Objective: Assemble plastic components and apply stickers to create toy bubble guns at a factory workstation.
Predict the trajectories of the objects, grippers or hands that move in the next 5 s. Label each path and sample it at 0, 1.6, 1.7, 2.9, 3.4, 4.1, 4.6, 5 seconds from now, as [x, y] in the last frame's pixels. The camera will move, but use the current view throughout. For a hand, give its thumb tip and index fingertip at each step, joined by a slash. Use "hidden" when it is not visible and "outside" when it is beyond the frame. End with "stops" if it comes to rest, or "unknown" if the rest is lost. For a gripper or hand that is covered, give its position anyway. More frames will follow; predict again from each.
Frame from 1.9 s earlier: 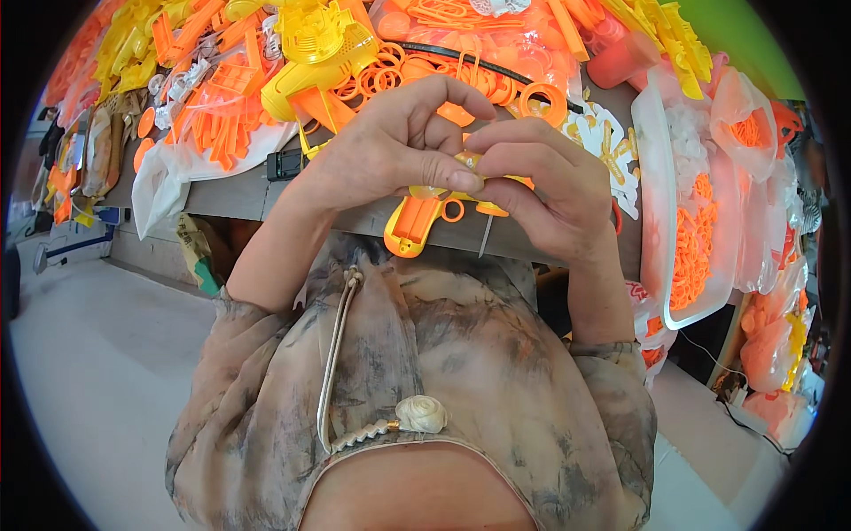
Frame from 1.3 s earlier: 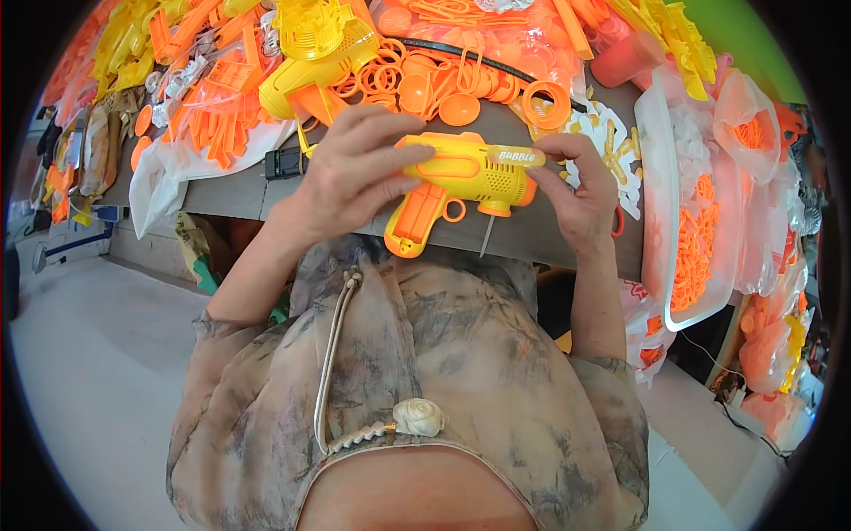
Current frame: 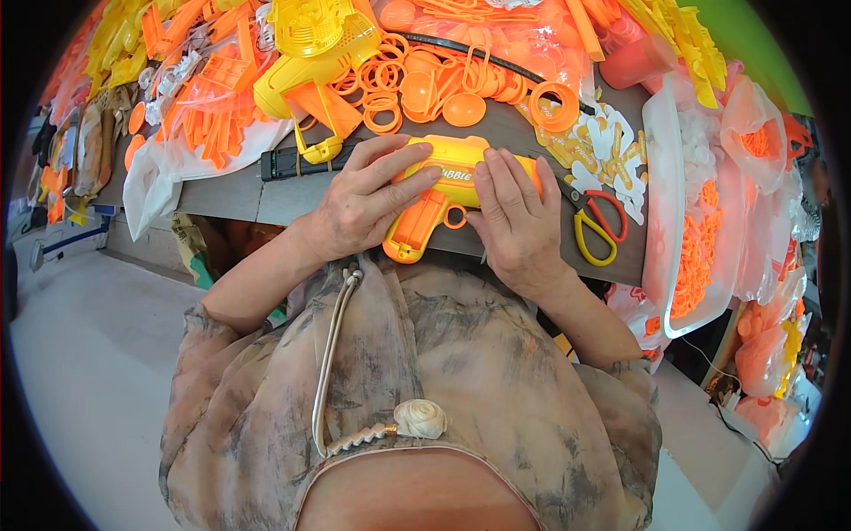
yellow and orange toy bubble gun: [449, 179] [470, 181] [470, 182] [468, 181] [471, 184] stops
BUBBLE logo sticker: hidden hidden hidden hidden hidden hidden [580, 138] [600, 129]
orange oval trim loop: hidden hidden hidden [469, 164] [473, 177] [477, 176] [484, 182] [484, 182]
left hand: [414, 199]/[439, 173] [438, 205]/[453, 150] [438, 200]/[448, 142] [422, 210]/[462, 177] [424, 211]/[458, 172] [425, 207]/[449, 145] [448, 181]/[461, 110] [480, 163]/[491, 102]
right hand: [480, 217]/[482, 169] [472, 50]/[485, 34] [478, 48]/[489, 35] [499, 200]/[488, 172] [495, 195]/[489, 167] [576, 151]/[582, 141] [591, 133]/[591, 133] [620, 126]/[614, 121]

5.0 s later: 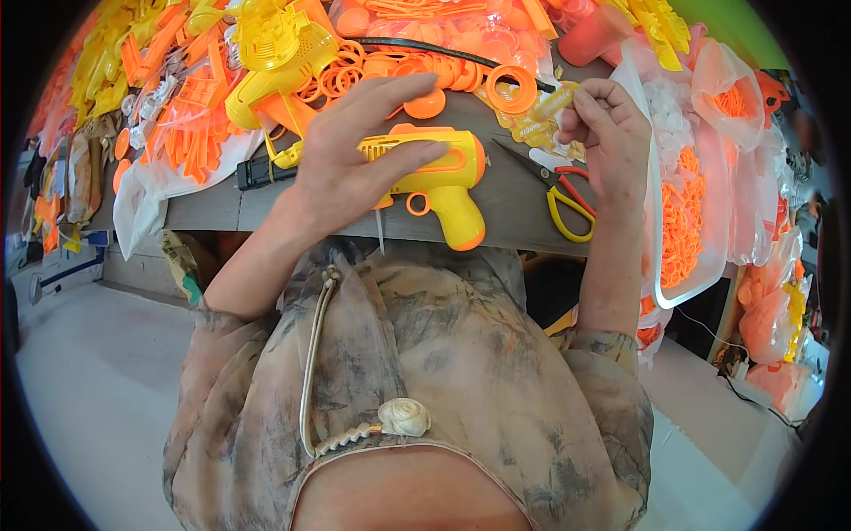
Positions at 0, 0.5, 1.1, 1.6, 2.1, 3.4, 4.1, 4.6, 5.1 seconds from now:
yellow and orange toy bubble gun: [431, 170] [431, 170] [432, 168] hidden hidden [434, 172] [433, 171] [430, 167] [411, 199]
BUBBLE logo sticker: [557, 102] [478, 131] [491, 179] [487, 177] [471, 157] [440, 163] [440, 163] [438, 161] hidden
left hand: [434, 145]/[437, 85] [466, 122]/[450, 145] [392, 191]/[407, 165] unknown
right hand: [576, 95]/[570, 92] [498, 144]/[502, 124] [510, 188]/[509, 161] [509, 179]/[501, 150] [486, 166]/[480, 135] [463, 170]/[459, 142] [466, 160]/[454, 147] [461, 157]/[456, 131] [434, 227]/[435, 139]

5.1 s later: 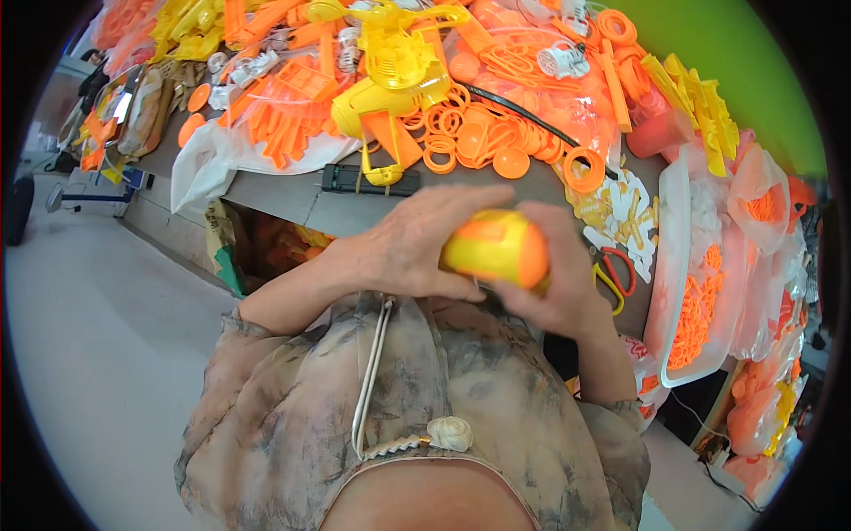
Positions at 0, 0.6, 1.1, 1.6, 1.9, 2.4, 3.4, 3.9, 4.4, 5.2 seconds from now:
yellow and orange toy bubble gun: [492, 250] [256, 260] hidden hidden hidden hidden hidden hidden hidden hidden
yellow gun shell half: hidden hidden hidden hidden [147, 15] [504, 233] [511, 213] stops
white motor pump with wires and tube: [562, 61] [562, 61] [562, 61] [562, 61] [562, 61] [562, 61] [562, 61] [581, 29] outside outside
orange battery compartment: [617, 90] [617, 90] [617, 90] [617, 90] [617, 90] [617, 90] [609, 85] [603, 82] [578, 73] [544, 31]
left hand: [480, 278]/[498, 197] [271, 271]/[262, 233] [226, 53]/[222, 47] [182, 62]/[176, 70] [123, 35]/[124, 22] [466, 207]/[499, 203] [548, 85]/[544, 54] [564, 42]/[559, 17] outside outside
right hand: [501, 278]/[526, 205] [413, 279]/[397, 230] [480, 243]/[479, 232] [480, 243]/[480, 234] [477, 244]/[477, 236] [561, 236]/[571, 219] [575, 47]/[576, 52] [619, 42]/[617, 39] [630, 3]/outside outside

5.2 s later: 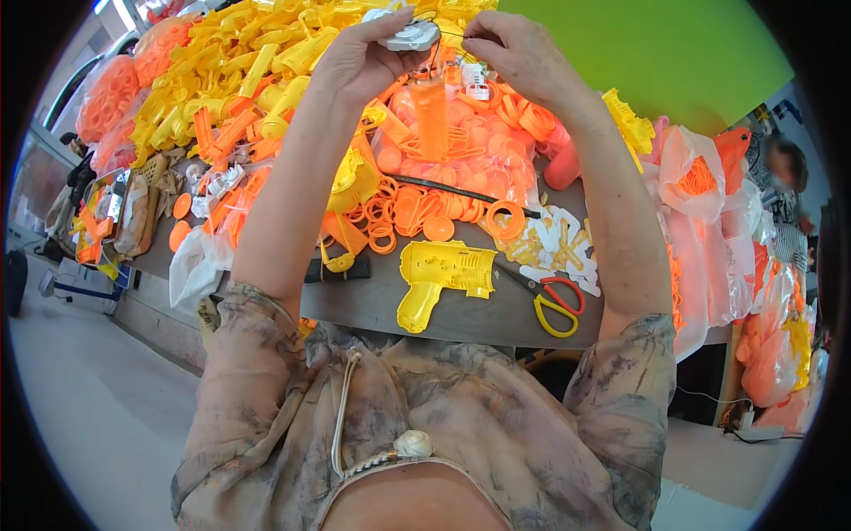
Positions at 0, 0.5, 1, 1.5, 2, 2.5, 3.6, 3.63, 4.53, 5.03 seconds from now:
white motor pump with wires and tube: [406, 32] [393, 46] [394, 82] [397, 68] [416, 64] [416, 67] [416, 74] [416, 74] [404, 43] [416, 41]
orange battery compartment: [431, 119] [440, 138] [441, 187] [403, 151] [414, 160] [426, 167] hidden hidden [430, 139] [444, 139]
left hand: [401, 13]/[407, 11] [379, 27]/[398, 27] [397, 58]/[409, 61] [407, 64]/[414, 61] [437, 74]/[418, 46] [436, 76]/[421, 65] [430, 66]/[428, 83] [432, 67]/[428, 84] [418, 35]/[417, 41] [425, 40]/[430, 46]
right hand: [470, 43]/[475, 43] [461, 48]/[447, 57] [449, 81]/[441, 97] [450, 93]/[455, 88] [432, 105]/[438, 93] [446, 102]/[448, 91] [442, 106]/[444, 92] [442, 104]/[445, 91] [405, 205]/[407, 177] [470, 65]/[459, 69]

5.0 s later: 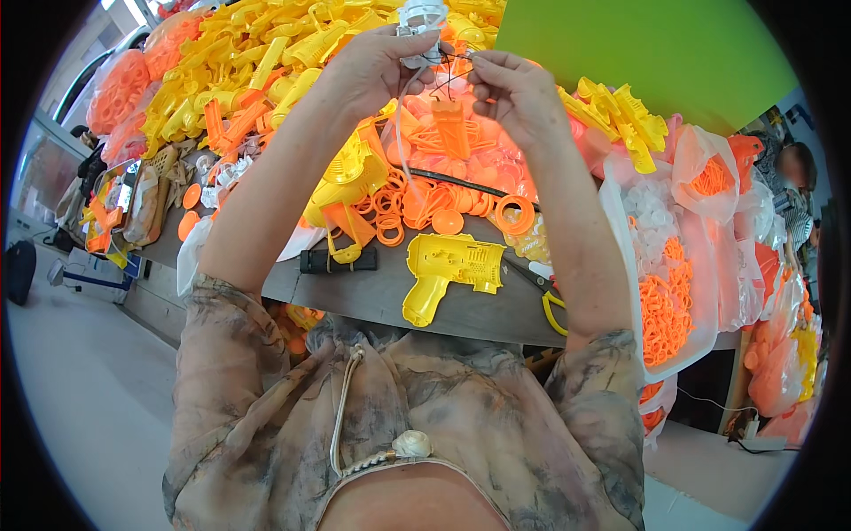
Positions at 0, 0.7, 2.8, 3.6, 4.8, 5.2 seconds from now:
yellow gun shell half: [448, 265] [448, 265] [448, 265] [421, 287] [445, 277] [452, 258]
white motor pump with wires and tube: [420, 32] [424, 22] [473, 232] [465, 225] [483, 225] [484, 228]
orange battery compartment: [451, 130] [459, 125] [491, 187] [489, 180] [499, 174] [508, 178]
left hand: [430, 31]/[435, 37] [414, 13]/[449, 26] [474, 258]/[468, 238] [471, 239]/[466, 234] [476, 245]/[472, 220] [477, 249]/[475, 222]
right hand: [477, 56]/[466, 61] [469, 17]/[468, 11] [473, 269]/[474, 273] [477, 258]/[485, 265] [480, 285]/[478, 258] [483, 281]/[480, 256]

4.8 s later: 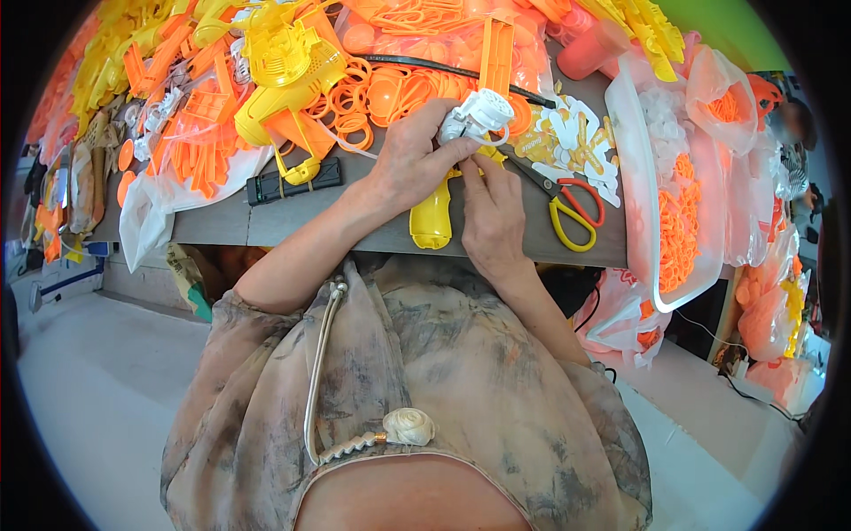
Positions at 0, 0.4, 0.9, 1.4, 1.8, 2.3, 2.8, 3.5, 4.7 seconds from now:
yellow gun shell half: [439, 192] [446, 165] stops
white motor pump with wires and tube: [477, 119] [478, 123] [500, 135] [506, 141] [508, 145] [498, 136] [481, 137] stops
orange battery compartment: [496, 57] [508, 63] [516, 78] [529, 78] [534, 49] [399, 133] [404, 138] [406, 137] [406, 190]
left hand: [469, 143]/[462, 113] [470, 149]/[465, 116] [469, 229]/[480, 173] [502, 88]/[531, 89] [503, 92]/[526, 95] [387, 158]/[423, 118] [416, 162]/[421, 111] [414, 150]/[406, 123] [425, 149]/[420, 121]
right hand: [475, 193]/[471, 159] [479, 187]/[474, 156] [523, 136]/[525, 106] [537, 141]/[532, 109] [539, 144]/[533, 112] [527, 135]/[519, 117] [489, 147]/[505, 133] [485, 153]/[503, 138] [487, 155]/[502, 140]

